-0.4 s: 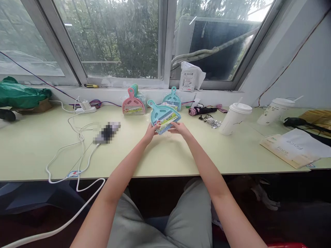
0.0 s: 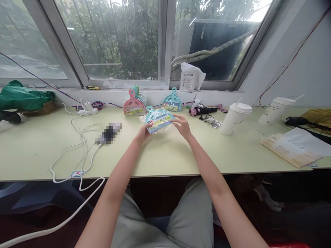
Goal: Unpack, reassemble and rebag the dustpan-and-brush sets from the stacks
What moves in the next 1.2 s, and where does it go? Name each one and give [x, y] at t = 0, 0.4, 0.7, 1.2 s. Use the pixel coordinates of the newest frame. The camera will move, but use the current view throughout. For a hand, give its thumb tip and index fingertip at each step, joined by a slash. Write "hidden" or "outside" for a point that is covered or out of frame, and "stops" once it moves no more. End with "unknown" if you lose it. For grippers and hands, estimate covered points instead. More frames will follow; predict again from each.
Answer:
bagged light blue dustpan-and-brush set: [159, 119] [161, 123] [163, 122] [166, 122]
left hand: [153, 126]/[155, 122] [155, 129]/[158, 128] [157, 131]/[159, 128] [158, 127]/[154, 120]

